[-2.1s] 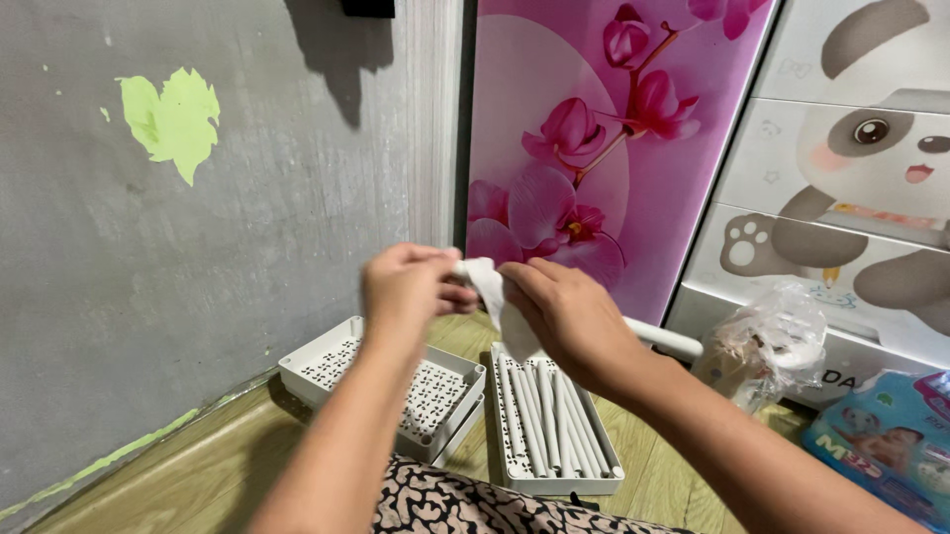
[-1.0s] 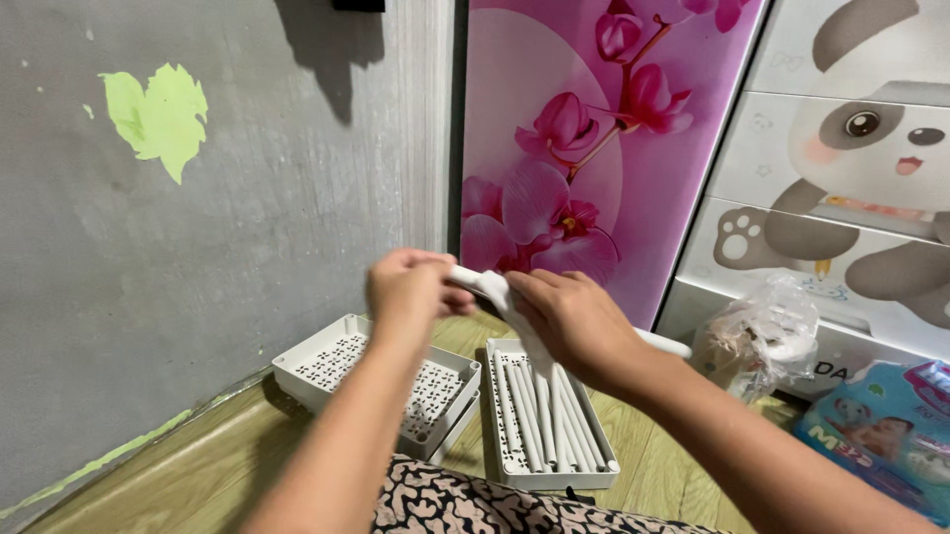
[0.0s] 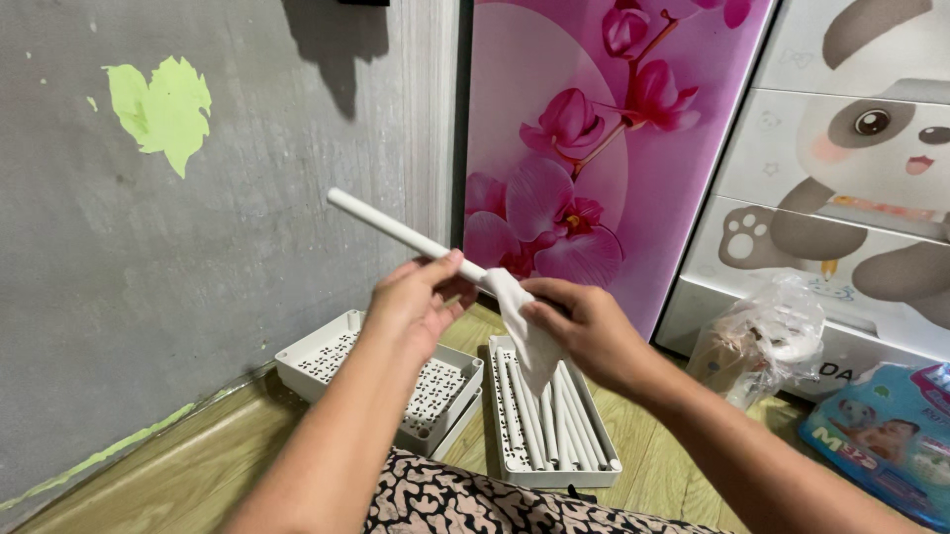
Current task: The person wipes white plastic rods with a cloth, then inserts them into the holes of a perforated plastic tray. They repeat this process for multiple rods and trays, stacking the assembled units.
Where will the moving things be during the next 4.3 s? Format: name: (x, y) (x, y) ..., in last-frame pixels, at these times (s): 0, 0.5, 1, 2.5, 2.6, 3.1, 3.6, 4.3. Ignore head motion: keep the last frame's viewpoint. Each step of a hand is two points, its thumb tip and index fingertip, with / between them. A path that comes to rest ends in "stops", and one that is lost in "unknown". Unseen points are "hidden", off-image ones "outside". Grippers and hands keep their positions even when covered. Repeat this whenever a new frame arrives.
white plastic rod: (438, 252) (425, 236) (537, 280) (539, 301) (533, 301) (526, 296) (520, 286) (530, 300)
white wiping cloth: (524, 326) (557, 298) (528, 300) (611, 237) (599, 245) (517, 305) (627, 258) (576, 262)
left hand: (457, 257)/(455, 257) (434, 239)/(429, 220) (521, 317)/(513, 300) (502, 335)/(498, 315) (494, 334)/(488, 317) (507, 319)/(497, 315) (496, 316)/(491, 310) (509, 334)/(502, 323)
right hand: (528, 308)/(517, 290) (569, 273)/(551, 277) (536, 275)/(522, 283) (601, 255)/(613, 277) (596, 258)/(599, 273) (545, 307)/(519, 288) (634, 258)/(617, 261) (597, 256)/(582, 248)

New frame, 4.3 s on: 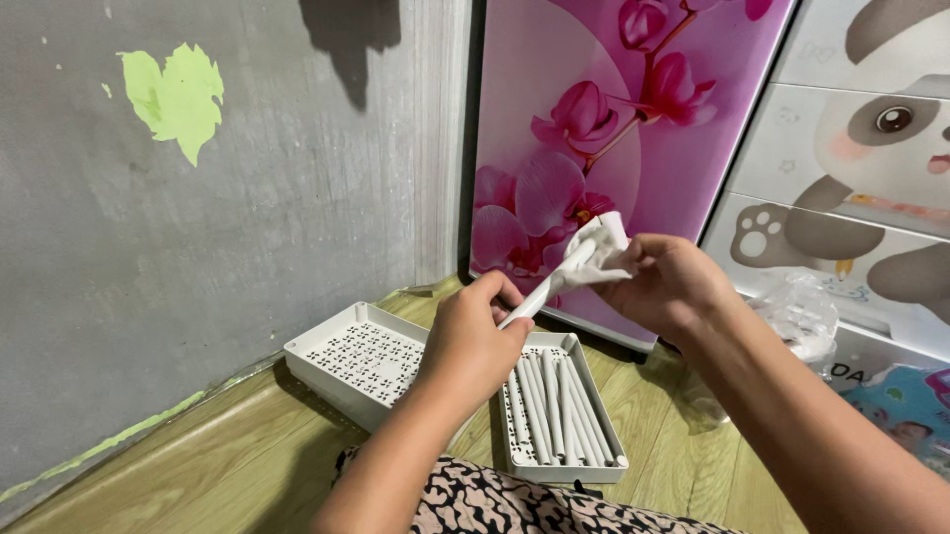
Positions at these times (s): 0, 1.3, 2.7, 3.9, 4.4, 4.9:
white plastic rod: (546, 289) (560, 256) (412, 229) (407, 192) (394, 230) (467, 259)
white wiping cloth: (594, 252) (543, 265) (489, 302) (506, 301) (497, 329) (489, 326)
left hand: (526, 323)/(519, 312) (517, 300)/(500, 310) (428, 239)/(431, 241) (446, 237)/(447, 238) (415, 237)/(423, 242) (475, 279)/(466, 278)
right hand: (615, 247)/(600, 239) (566, 247)/(551, 249) (489, 284)/(473, 289) (516, 283)/(497, 287) (505, 294)/(493, 333) (472, 338)/(463, 347)

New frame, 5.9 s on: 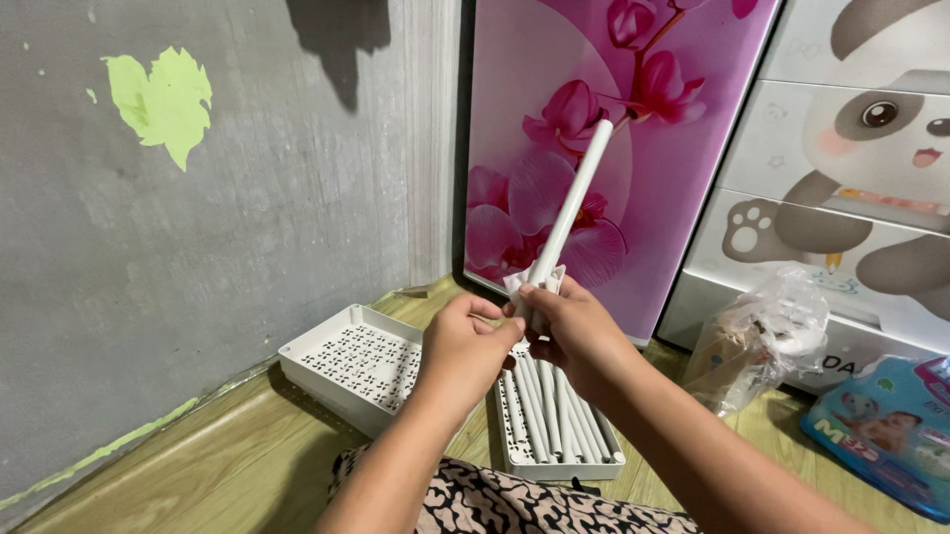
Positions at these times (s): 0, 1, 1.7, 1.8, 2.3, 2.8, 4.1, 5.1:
white plastic rod: (561, 230) (528, 303) (408, 289) (401, 289) (341, 288) (355, 300) (348, 262) (338, 251)
white wiping cloth: (533, 288) (557, 285) (436, 288) (440, 278) (422, 251) (466, 258) (512, 240) (485, 229)
left hand: (521, 321)/(502, 318) (461, 346)/(462, 348) (399, 352)/(391, 336) (387, 353)/(379, 336) (323, 359)/(317, 341) (318, 357)/(315, 334) (283, 278)/(294, 300) (274, 245)/(284, 254)
right hand: (529, 288)/(522, 293) (560, 271)/(552, 279) (438, 285)/(432, 294) (443, 272)/(435, 282) (420, 246)/(414, 254) (470, 248)/(463, 256) (516, 222)/(524, 216) (480, 229)/(474, 220)

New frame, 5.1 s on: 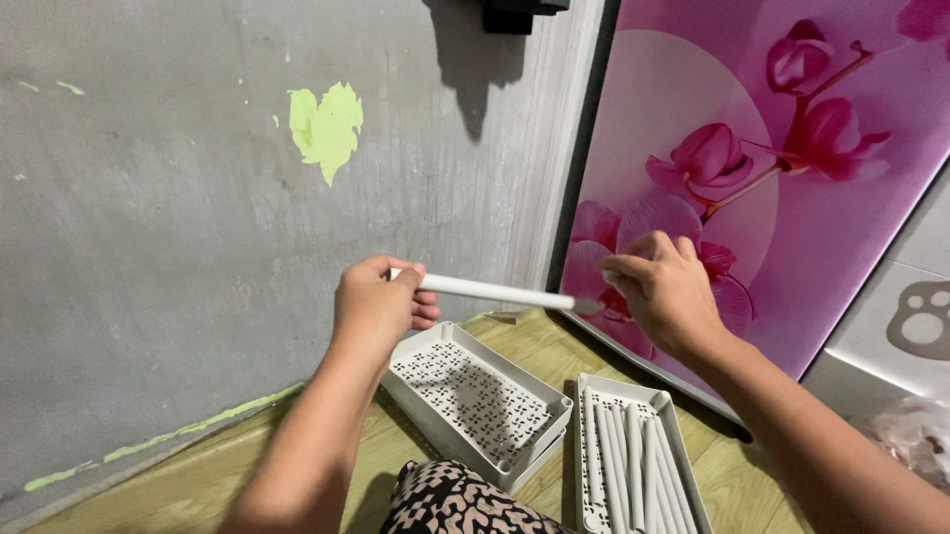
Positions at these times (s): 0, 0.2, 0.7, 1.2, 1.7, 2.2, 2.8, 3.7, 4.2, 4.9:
white plastic rod: (493, 291) (520, 308) (554, 315) (637, 382) (636, 476) (617, 478) (617, 478) hidden hidden hidden
white wiping cloth: (612, 277) (550, 284) (562, 321) (659, 414) (661, 438) (568, 438) (439, 374) (297, 389) (325, 376) (364, 392)
left hand: (417, 266)/(422, 274) (461, 278)/(465, 287) (449, 287)/(459, 291) (462, 366)/(455, 368) (454, 427)/(451, 422) (517, 447)/(497, 414) (443, 375)/(428, 370) (295, 388)/(276, 386) (321, 372)/(310, 375) (362, 381)/(371, 380)
right hand: (608, 276)/(601, 266) (550, 282)/(537, 259) (572, 333)/(549, 300) (657, 424)/(656, 432) (657, 443)/(657, 445) (564, 412)/(568, 422) (524, 370)/(533, 375) (497, 481)/(496, 474) (493, 456)/(512, 456) (494, 368)/(505, 364)

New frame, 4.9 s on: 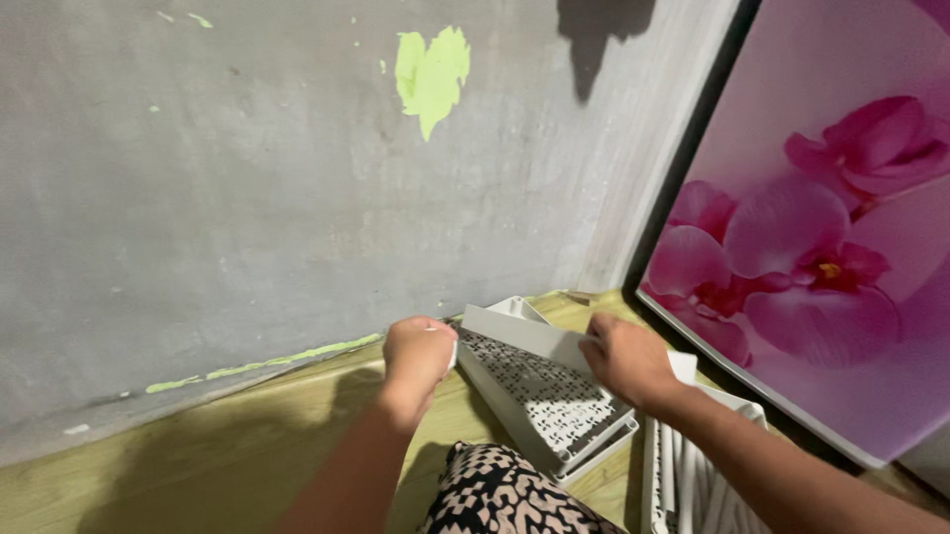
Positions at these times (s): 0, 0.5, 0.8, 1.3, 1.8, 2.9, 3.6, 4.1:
white wiping cloth: (448, 349) (492, 331) (463, 356) (475, 393) (475, 388) (321, 370) (312, 380) (349, 336)
empty white perforated tray: (564, 353) (521, 275) (495, 304) (527, 337) (542, 341) (447, 309) (424, 312) (481, 249)
white tray filled with rods: (705, 467) (705, 467) (705, 467) (705, 495) (704, 475) (609, 351) (538, 395) (579, 400)
left hand: (447, 337)/(455, 337) (498, 298)/(497, 316) (469, 315)/(468, 326) (483, 358)/(481, 371) (489, 356)/(481, 368) (355, 309)/(370, 312) (333, 327)/(341, 339) (365, 281)/(388, 309)
right hand: (586, 344)/(597, 342) (554, 327)/(565, 317) (624, 316)/(635, 299) (752, 527)/(769, 516) (772, 504)/(781, 499) (648, 326)/(642, 323) (586, 389)/(592, 394) (544, 273)/(537, 230)

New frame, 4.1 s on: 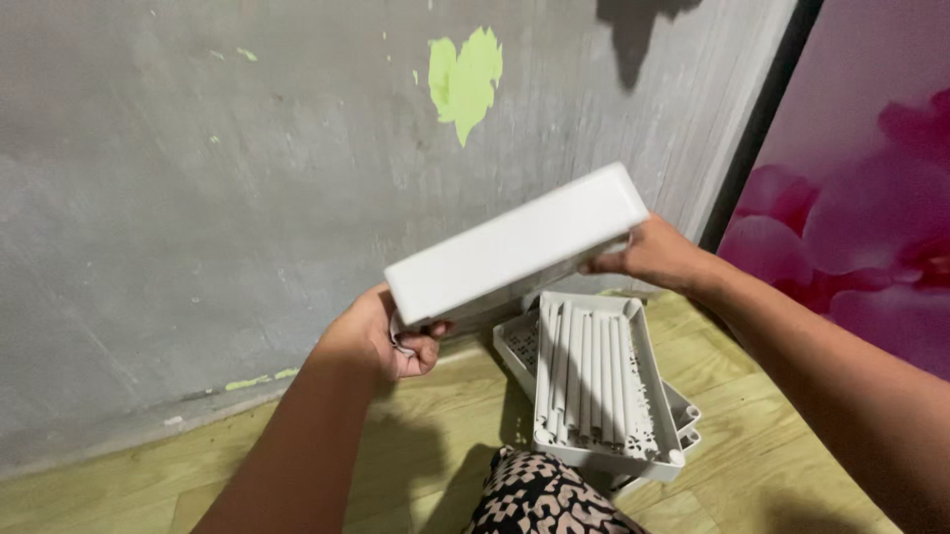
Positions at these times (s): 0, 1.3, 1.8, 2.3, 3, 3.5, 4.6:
white wiping cloth: (399, 335) (458, 309) (497, 362) (515, 393) (528, 415) (463, 407) (526, 395)
empty white perforated tray: (517, 249) (618, 186) (656, 286) (614, 363) (608, 370) (544, 360) (603, 343)
white tray filled with rods: (598, 383) (598, 383) (598, 383) (598, 383) (635, 423) (673, 388) (782, 441)
left hand: (413, 284)/(434, 310) (505, 262)/(492, 247) (514, 328)/(515, 336) (530, 357)/(524, 377) (535, 395)/(535, 408) (460, 381)/(464, 389) (530, 380)/(540, 390)
right hand: (586, 271)/(579, 228) (717, 201)/(699, 154) (717, 299)/(723, 277) (678, 386)/(672, 388) (683, 447)/(676, 450) (753, 468)/(755, 474) (930, 529)/(924, 525)

